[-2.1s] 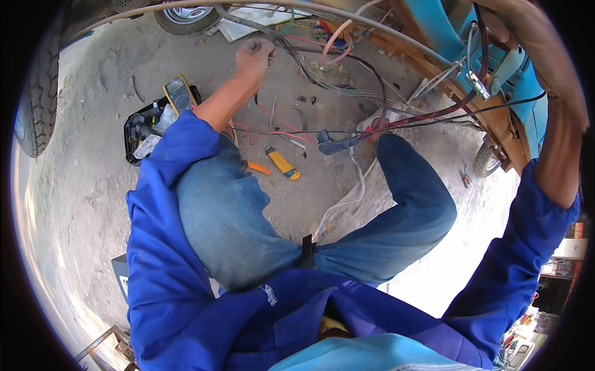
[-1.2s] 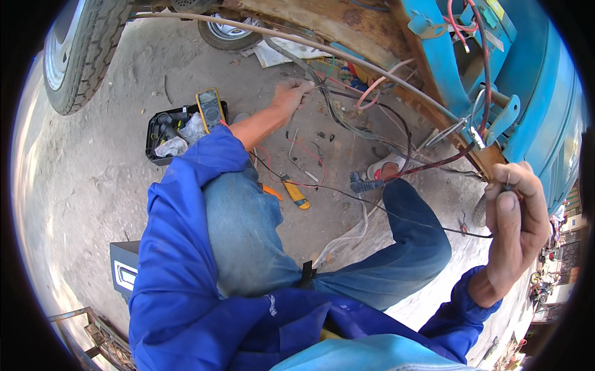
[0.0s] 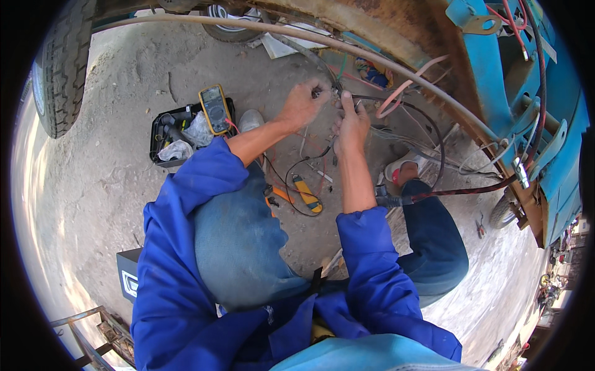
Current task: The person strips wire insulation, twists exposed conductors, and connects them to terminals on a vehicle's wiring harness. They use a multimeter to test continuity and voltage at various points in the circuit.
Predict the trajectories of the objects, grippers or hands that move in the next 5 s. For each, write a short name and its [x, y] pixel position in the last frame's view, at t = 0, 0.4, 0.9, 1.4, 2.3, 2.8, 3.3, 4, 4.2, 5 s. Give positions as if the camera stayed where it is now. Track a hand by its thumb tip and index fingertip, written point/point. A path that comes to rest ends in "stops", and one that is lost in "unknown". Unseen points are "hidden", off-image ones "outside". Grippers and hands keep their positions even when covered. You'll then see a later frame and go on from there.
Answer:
black multimeter probe: [342, 121] [340, 127] [341, 130] [337, 130] [329, 141] [327, 138] [329, 138] [336, 137] [337, 138] [339, 144]
dark cable with ring terminal: [420, 111] [417, 121] [421, 122] [414, 127] [416, 137] [411, 137] [406, 134] [411, 136] [414, 136] [417, 142]
left hand: [329, 94]/[325, 93] [329, 98]/[330, 101] [329, 97]/[329, 102] [327, 100]/[321, 96] [321, 101]/[315, 102] [319, 106]/[319, 99] [321, 103]/[319, 96] [326, 104]/[320, 102] [326, 100]/[321, 103] [330, 101]/[327, 111]
right hand: [346, 95]/[342, 99] [348, 101]/[342, 102] [345, 102]/[341, 104] [342, 100]/[339, 106] [336, 103]/[337, 111] [337, 102]/[333, 107] [337, 101]/[331, 106] [342, 103]/[337, 109] [342, 105]/[341, 109] [346, 111]/[341, 118]

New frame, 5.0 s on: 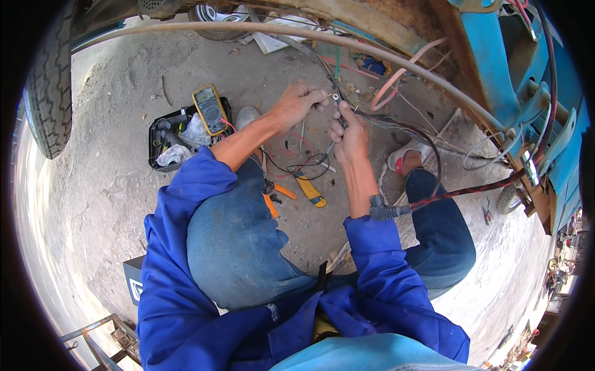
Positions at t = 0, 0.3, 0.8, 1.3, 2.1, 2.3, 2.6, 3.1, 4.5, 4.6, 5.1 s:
black multimeter probe: [337, 137] [335, 138] [337, 138] [344, 134] [337, 138] [340, 139] [339, 138] [330, 138] [397, 210] [400, 210] [399, 216]
dark cable with ring terminal: [418, 132] [416, 133] [418, 132] [425, 126] [419, 129] [423, 132] [424, 130] [413, 129] [434, 123] stops
black plug on red-black cable: [383, 211] [383, 211] [383, 211] [383, 211] [383, 211] [383, 211] [383, 211] [383, 211] [404, 218] [403, 221] [420, 237]
left hand: [326, 93]/[323, 104] [327, 92]/[322, 102] [333, 88]/[329, 95] [336, 97]/[333, 102] [327, 98]/[324, 94] [329, 97]/[324, 101] [330, 96]/[328, 101] [324, 104]/[322, 97] [355, 203]/[374, 173] [355, 200]/[370, 175] [364, 204]/[367, 188]
right hand: [343, 103]/[338, 110] [342, 105]/[336, 109] [345, 105]/[337, 108] [347, 103]/[345, 108] [348, 101]/[340, 107] [348, 102]/[339, 109] [349, 102]/[340, 108] [344, 101]/[338, 109] [395, 198]/[390, 185] [396, 199]/[391, 185] [411, 197]/[407, 184]

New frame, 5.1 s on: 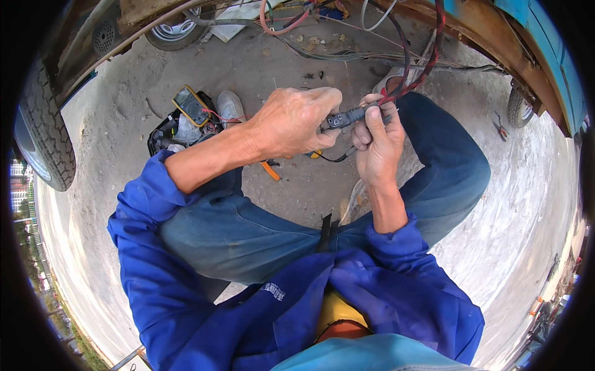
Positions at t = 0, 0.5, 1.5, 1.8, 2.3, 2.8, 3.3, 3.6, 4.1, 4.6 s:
black multimeter probe: [372, 132] [375, 131] [355, 128] [328, 79] [314, 66] [313, 69] [316, 69] [316, 74] [306, 80] [318, 104]
dark cable with ring terminal: [395, 23] [395, 23] [395, 23] [338, 7] [346, 12] [329, 9] [336, 12] [337, 17] [328, 13] [329, 26]
black plug on red-black cable: [342, 119] [342, 120] [329, 112] [321, 108] stops
wiring harness bundle: [302, 53] [302, 53] [302, 53] [296, 43] [287, 39] [274, 33] [283, 43] [279, 43] [266, 40] [262, 48]
left hand: [329, 130]/[322, 112] [332, 129]/[328, 111] [281, 48]/[274, 40] [281, 44]/[278, 41] [282, 48]/[283, 48] [283, 33]/[286, 42] [287, 34]/[290, 45] [287, 36]/[291, 46] [282, 36]/[287, 46] [252, 32]/[259, 38]
right hand: [375, 107]/[369, 98] [380, 106]/[376, 96] [357, 93]/[347, 89] [312, 59]/[311, 56] [305, 38]/[303, 44] [299, 42]/[297, 47] [305, 36]/[305, 42] [304, 41]/[303, 48] [292, 48]/[292, 54] [302, 78]/[303, 84]

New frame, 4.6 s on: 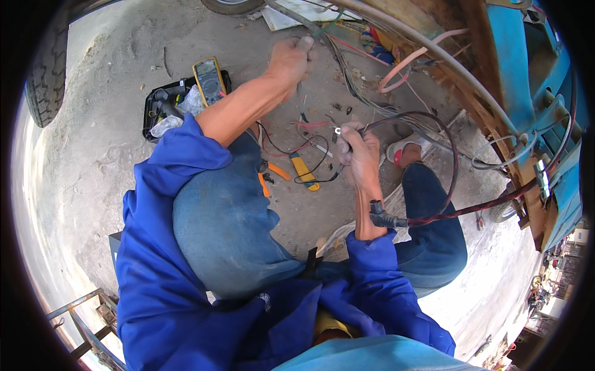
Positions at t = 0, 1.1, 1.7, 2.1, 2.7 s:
black multimeter probe: [350, 152] [350, 210] [364, 251] [360, 150] [360, 154]
multimeter probe with red lead: hidden [305, 101] [328, 95] [305, 118] [317, 115]
dark cable with ring terminal: [435, 119] [432, 133] stops
left hand: [321, 44]/[323, 55] [322, 70]/[327, 66] [347, 59]/[354, 63] [343, 110]/[350, 110] [350, 100]/[354, 102]
right hand: [346, 118]/[344, 125] [343, 212]/[343, 199] [351, 249]/[352, 231] [356, 147]/[359, 142] [356, 148]/[357, 146]

